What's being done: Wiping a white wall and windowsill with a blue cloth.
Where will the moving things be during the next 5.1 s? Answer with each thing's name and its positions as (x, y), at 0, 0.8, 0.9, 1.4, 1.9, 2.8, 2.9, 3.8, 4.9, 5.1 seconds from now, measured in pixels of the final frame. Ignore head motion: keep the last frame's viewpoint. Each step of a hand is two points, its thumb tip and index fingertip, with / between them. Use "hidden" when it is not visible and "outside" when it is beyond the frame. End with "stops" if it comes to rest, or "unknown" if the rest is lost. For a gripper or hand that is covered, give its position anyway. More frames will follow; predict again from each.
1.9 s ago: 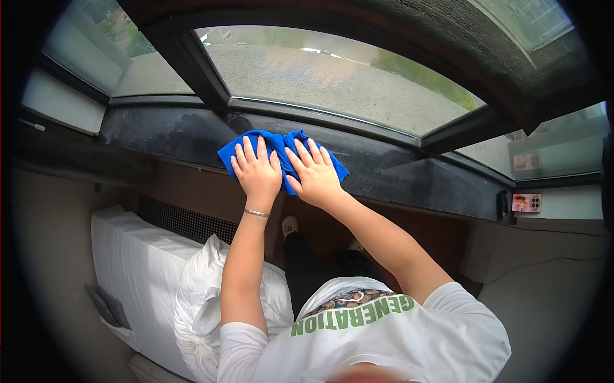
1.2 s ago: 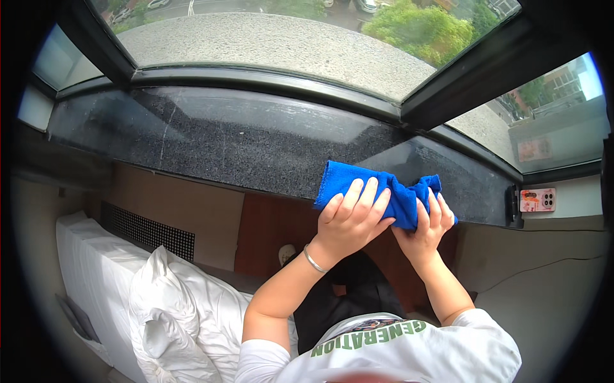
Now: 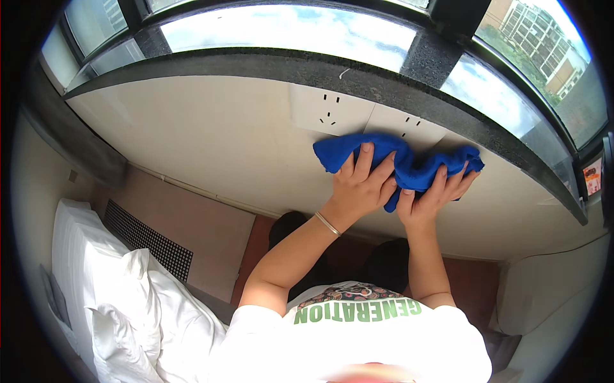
blue cloth: (401, 165) (364, 133) (371, 139) (461, 167) (481, 173) (473, 173) (468, 175) (402, 215) (356, 163) (310, 165)
left hand: (394, 176)/(392, 155) (364, 144)/(355, 102) (367, 145)/(353, 109) (444, 187)/(459, 158) (469, 189)/(488, 168) (468, 183)/(485, 165) (451, 181)/(468, 158) (380, 225)/(387, 212) (357, 164)/(341, 136) (316, 165)/(287, 142)
right hand: (408, 185)/(438, 159) (360, 158)/(408, 115) (365, 163)/(405, 124) (471, 171)/(513, 169) (491, 192)/(515, 180) (482, 205)/(498, 184) (476, 203)/(496, 181) (418, 215)/(444, 217) (363, 189)/(376, 162) (314, 189)/(321, 166)

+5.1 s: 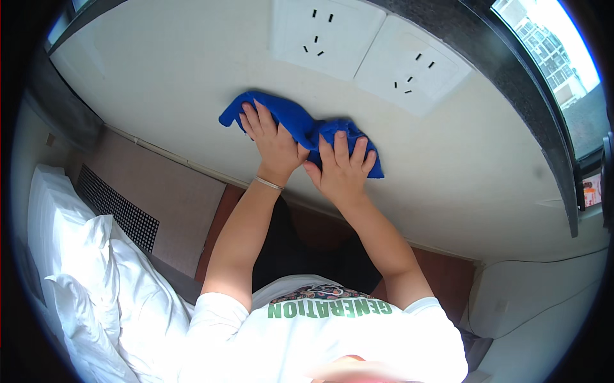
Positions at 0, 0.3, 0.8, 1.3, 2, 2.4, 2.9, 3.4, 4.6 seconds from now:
blue cloth: (305, 131) (286, 167) (217, 103) (191, 41) (219, 150) (207, 149) (252, 151) (292, 180) (397, 168)
left hand: (311, 132)/(282, 100) (281, 163)/(261, 146) (215, 96)/(194, 76) (193, 15)/outside (224, 142)/(198, 145) (209, 141)/(194, 146) (258, 145)/(226, 143) (292, 170)/(257, 172) (375, 178)/(384, 150)
right hand: (305, 161)/(318, 134) (290, 188)/(289, 167) (229, 143)/(234, 110) (202, 67)/(208, 26) (233, 172)/(222, 154) (207, 162)/(198, 152) (276, 172)/(265, 155) (316, 192)/(305, 181) (406, 175)/(455, 189)

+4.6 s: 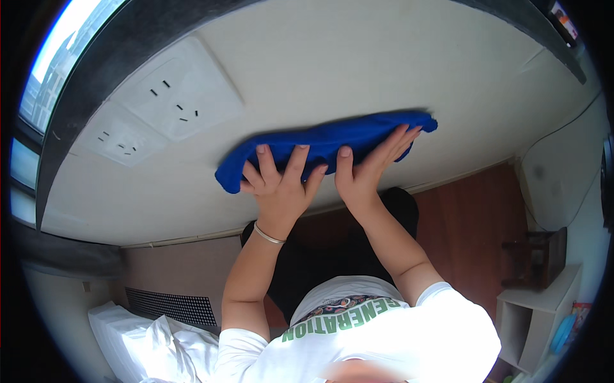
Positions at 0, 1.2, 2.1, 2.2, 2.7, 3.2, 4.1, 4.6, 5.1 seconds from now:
blue cloth: (324, 146) (442, 141) (442, 128) (439, 100) (452, 72) (362, 108) (313, 93) (173, 61) (150, 91)
left hand: (316, 166)/(295, 140) (413, 166)/(425, 143) (400, 160)/(404, 132) (393, 141)/(390, 114) (420, 108)/(418, 58) (346, 139)/(319, 109) (316, 116)/(308, 78) (54, 114)/(84, 96) (85, 136)/(103, 128)
right hand: (340, 146)/(406, 123) (456, 129)/(481, 127) (449, 119)/(483, 104) (425, 106)/(445, 76) (451, 75)/(490, 42) (368, 110)/(370, 74) (356, 118)/(367, 83) (134, 94)/(162, 38) (191, 120)/(191, 36)

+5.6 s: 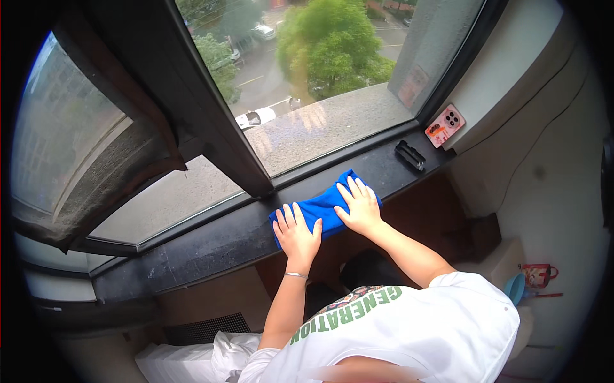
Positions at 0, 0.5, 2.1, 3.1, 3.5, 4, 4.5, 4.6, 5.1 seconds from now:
blue cloth: (323, 211) (368, 190) (427, 175) (540, 77) (517, 83) (533, 44) (551, 30) (553, 30) (492, 103)
left hand: (318, 220)/(293, 205) (357, 193)/(347, 178) (408, 192)/(410, 176) (510, 111)/(502, 83) (501, 81)/(498, 71) (534, 57)/(519, 23) unknown
right hand: (337, 209)/(341, 185) (371, 188)/(368, 176) (432, 170)/(436, 159) (556, 98)/(554, 70) (525, 82)/(532, 72) (537, 53)/(542, 43) unknown

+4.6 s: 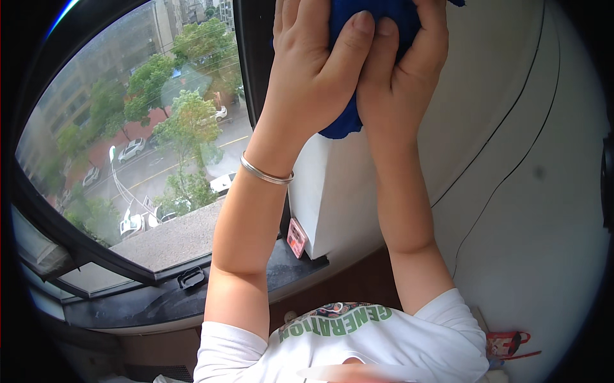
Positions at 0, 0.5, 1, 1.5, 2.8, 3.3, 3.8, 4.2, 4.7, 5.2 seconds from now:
blue cloth: (369, 48) (331, 213) (347, 192) (349, 218) (463, 95) (406, 86) (443, 51) (438, 52) (487, 72) (505, 70)
left hand: (375, 37)/outside (328, 224)/(304, 200) (337, 209)/(326, 191) (336, 238)/(344, 219) (468, 115)/(470, 93) (402, 94)/(380, 65) (441, 60)/(440, 25) (438, 67)/(423, 30) (495, 81)/(501, 66) (504, 70)/(509, 56)
right hand: (382, 34)/outside (333, 223)/(341, 205) (351, 194)/(374, 173) (350, 211)/(376, 199) (471, 97)/(481, 84) (411, 115)/(422, 79) (447, 65)/(457, 40) (437, 73)/(449, 45) (498, 77)/(505, 66) (511, 63)/(521, 55)

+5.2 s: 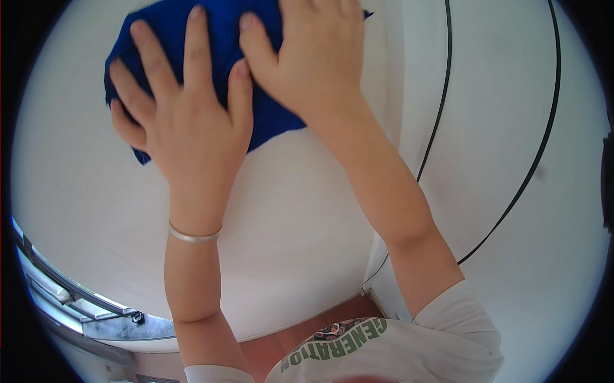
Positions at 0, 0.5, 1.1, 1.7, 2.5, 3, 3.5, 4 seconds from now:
blue cloth: (230, 67) (333, 200) (242, 177) (232, 269) (180, 294) (204, 313) (189, 285) (266, 298)
left hand: (235, 66)/(212, 21) (334, 212)/(337, 194) (248, 189)/(216, 167) (235, 269)/(204, 266) (173, 292)/(151, 301) (198, 309)/(184, 319) (186, 287)/(159, 291) (268, 302)/(241, 301)
right hand: (269, 17)/outside (346, 200)/(363, 177) (264, 187)/(269, 151) (252, 273)/(237, 270) (202, 301)/(189, 294) (222, 315)/(212, 312) (223, 283)/(207, 275) (289, 295)/(278, 292)

